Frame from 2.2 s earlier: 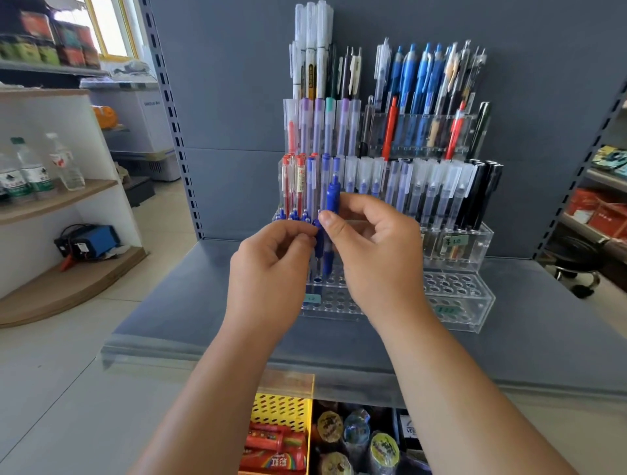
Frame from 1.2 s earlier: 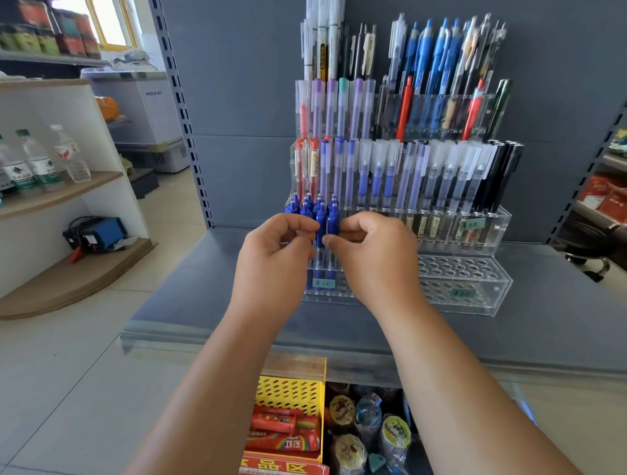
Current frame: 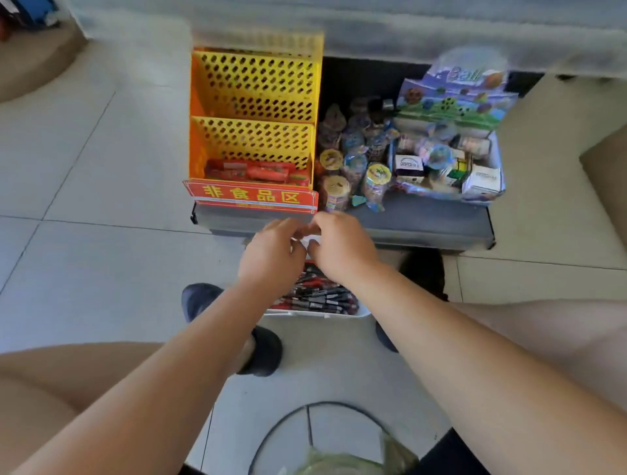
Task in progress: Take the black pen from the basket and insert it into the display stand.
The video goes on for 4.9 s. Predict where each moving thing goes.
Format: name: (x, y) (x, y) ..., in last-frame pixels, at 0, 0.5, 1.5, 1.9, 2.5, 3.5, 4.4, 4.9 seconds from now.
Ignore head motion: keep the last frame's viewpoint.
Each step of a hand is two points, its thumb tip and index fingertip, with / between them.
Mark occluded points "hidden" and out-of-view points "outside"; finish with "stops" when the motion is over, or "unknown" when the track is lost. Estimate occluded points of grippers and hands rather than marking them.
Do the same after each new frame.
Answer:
black retractable pen: hidden hidden hidden hidden (314, 259) (297, 258) (284, 278) (285, 280)
black retractable pen: hidden hidden hidden hidden (286, 262) (290, 259) (280, 277) (281, 278)
left hand: (293, 239)/(306, 226) (288, 265)/(299, 257) (289, 293)/(297, 285) (295, 294)/(291, 292) (291, 258)/(292, 263) (297, 266)/(304, 261) (284, 274)/(286, 277) (286, 279)/(290, 281)
right hand: (311, 240)/(310, 230) (332, 286)/(330, 283) (334, 286)/(329, 282) (338, 291)/(334, 284) (318, 265)/(311, 265) (303, 264)/(297, 260) (313, 285)/(311, 268) (317, 282)/(315, 279)

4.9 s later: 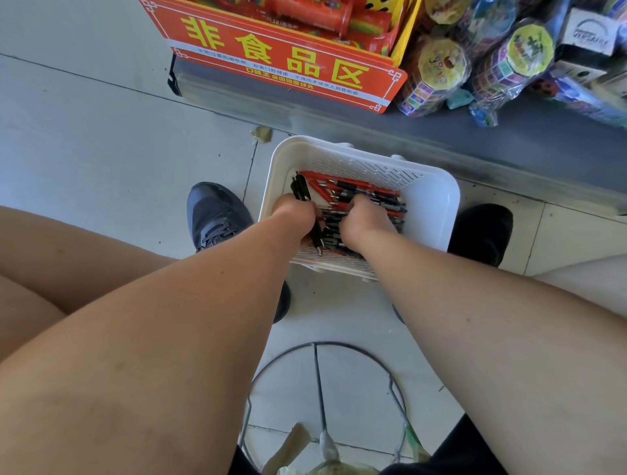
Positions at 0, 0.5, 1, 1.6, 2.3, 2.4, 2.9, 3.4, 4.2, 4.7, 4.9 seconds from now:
black retractable pen: (310, 209) (313, 206) (320, 204) (314, 194) (324, 191) (329, 192) (322, 192) (328, 147) hidden hidden hidden
black retractable pen: hidden hidden hidden (353, 197) (341, 202) (348, 201) (353, 205) (355, 165) hidden hidden hidden
black retractable pen: (304, 206) (307, 203) (314, 199) (307, 190) (316, 187) (320, 187) (304, 184) (326, 131) hidden hidden hidden
left hand: (311, 209)/(316, 210) (315, 210)/(323, 206) (322, 205)/(330, 199) (311, 198)/(320, 197) (329, 197)/(330, 196) (339, 197)/(336, 195) (333, 200)/(330, 194) (362, 149)/(363, 140) unknown
right hand: (353, 219)/(350, 212) (356, 206)/(350, 197) (375, 208)/(384, 181) (356, 213)/(363, 215) (342, 209)/(326, 190) (354, 212)/(329, 189) (358, 204)/(341, 200) (363, 156)/(360, 143) unknown

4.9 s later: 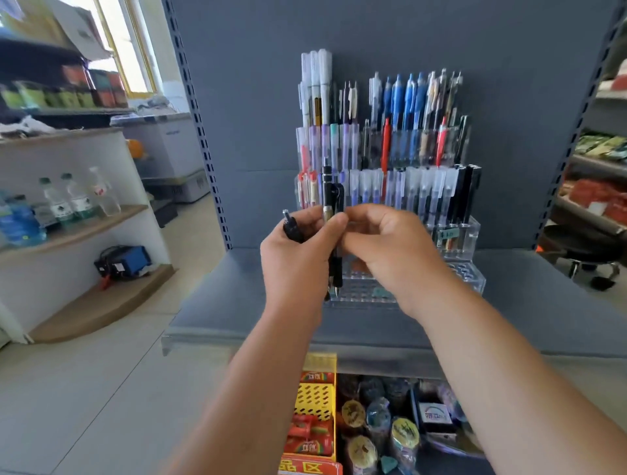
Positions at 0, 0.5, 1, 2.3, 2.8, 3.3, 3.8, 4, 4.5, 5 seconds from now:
black retractable pen: (338, 235) (346, 224) (344, 231) (343, 232) hidden hidden hidden hidden hidden hidden
black retractable pen: (329, 217) (334, 224) (333, 222) (352, 218) (347, 237) (342, 240) hidden hidden hidden hidden
black retractable pen: (293, 231) (307, 245) (308, 245) (314, 250) (329, 258) (336, 257) (334, 246) (337, 244) (347, 233) (341, 249)
left hand: (342, 217)/(328, 213) (330, 228)/(331, 224) (325, 229)/(334, 226) (343, 235)/(343, 222) (325, 261)/(348, 234) (335, 236)/(336, 227) (340, 232)/(324, 219) (343, 237)/(335, 222) (314, 250)/(325, 236) (321, 255)/(333, 237)
right hand: (337, 233)/(330, 217) (341, 228)/(345, 215) (341, 232)/(342, 225) (352, 209)/(347, 203) (348, 217)/(346, 212) (339, 240)/(341, 232) (341, 232)/(333, 215) (335, 225)/(332, 216) (351, 211)/(348, 205) (341, 233)/(339, 226)

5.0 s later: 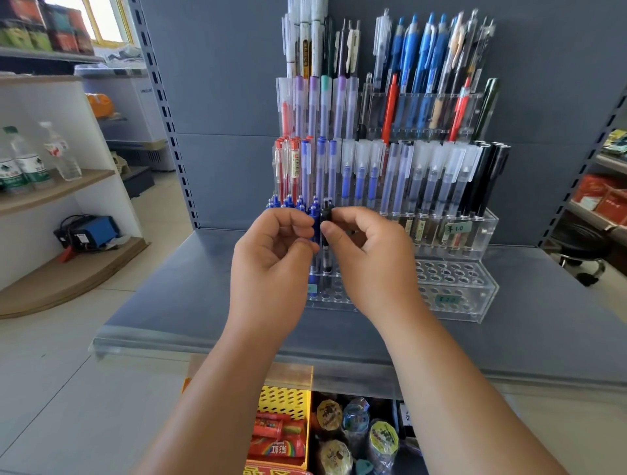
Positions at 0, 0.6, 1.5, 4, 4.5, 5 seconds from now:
left hand: (299, 248)/(315, 226) (297, 254)/(322, 237) outside outside outside outside
right hand: (327, 220)/(325, 211) (340, 239)/(337, 227) outside outside outside outside

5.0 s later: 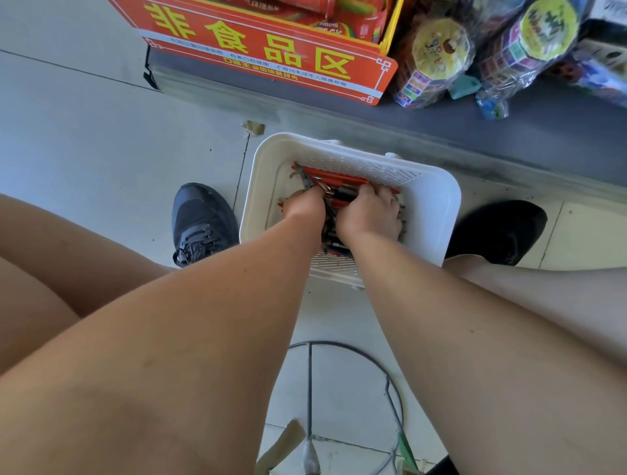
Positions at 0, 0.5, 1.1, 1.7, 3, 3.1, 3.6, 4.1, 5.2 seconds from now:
gray grip pen: hidden hidden hidden (336, 187) (341, 198) (334, 194) (323, 200) (323, 214) hidden
gray grip pen: hidden hidden hidden (307, 194) (320, 195) (320, 195) (316, 197) (305, 202) hidden
gray grip pen: (311, 186) (308, 190) (308, 188) (303, 190) (314, 195) (314, 194) (307, 197) (294, 199) hidden
left hand: (325, 194)/(329, 203) (325, 196)/(327, 203) (321, 204)/(330, 198) (313, 203)/(322, 203) (332, 206)/(336, 203) (333, 207)/(337, 203) (328, 211)/(330, 204) (321, 214)/(324, 213) unknown
right hand: (351, 209)/(359, 192) (359, 216)/(370, 189) (353, 223)/(364, 199) (342, 203)/(339, 200) (336, 205)/(340, 223) (335, 204)/(338, 219) (333, 230)/(330, 204) (345, 216)/(345, 185) unknown

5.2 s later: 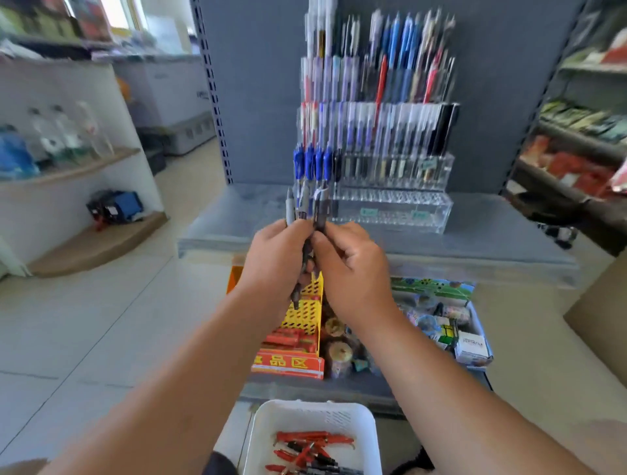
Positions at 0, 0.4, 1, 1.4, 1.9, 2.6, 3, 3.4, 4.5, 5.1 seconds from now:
gray grip pen: (319, 217) (353, 105) (345, 122) (351, 141) (351, 164) (350, 173) hidden hidden hidden hidden
gray grip pen: (304, 220) (330, 110) (331, 136) (320, 132) (327, 134) (337, 141) (340, 157) (338, 153) (356, 152) (351, 158)
gray grip pen: (291, 223) (319, 118) (311, 148) (295, 144) (303, 151) (312, 152) (313, 139) (310, 127) (322, 139) (335, 154)
left hand: (309, 226)/(313, 235) (344, 106)/(350, 128) (337, 138)/(327, 153) (321, 133)/(321, 151) (330, 142)/(330, 156) (339, 144)/(337, 157) (336, 136)/(340, 145) (331, 129)/(339, 136) (328, 148)/(343, 138) (332, 146)/(347, 142)
right hand: (315, 231)/(308, 249) (344, 120)/(337, 142) (341, 135)/(342, 129) (347, 150)/(348, 150) (346, 171)/(347, 174) (341, 176)/(348, 179) (347, 158)/(343, 134) (342, 148)/(337, 128) (357, 152)/(353, 158) (348, 166)/(346, 163)

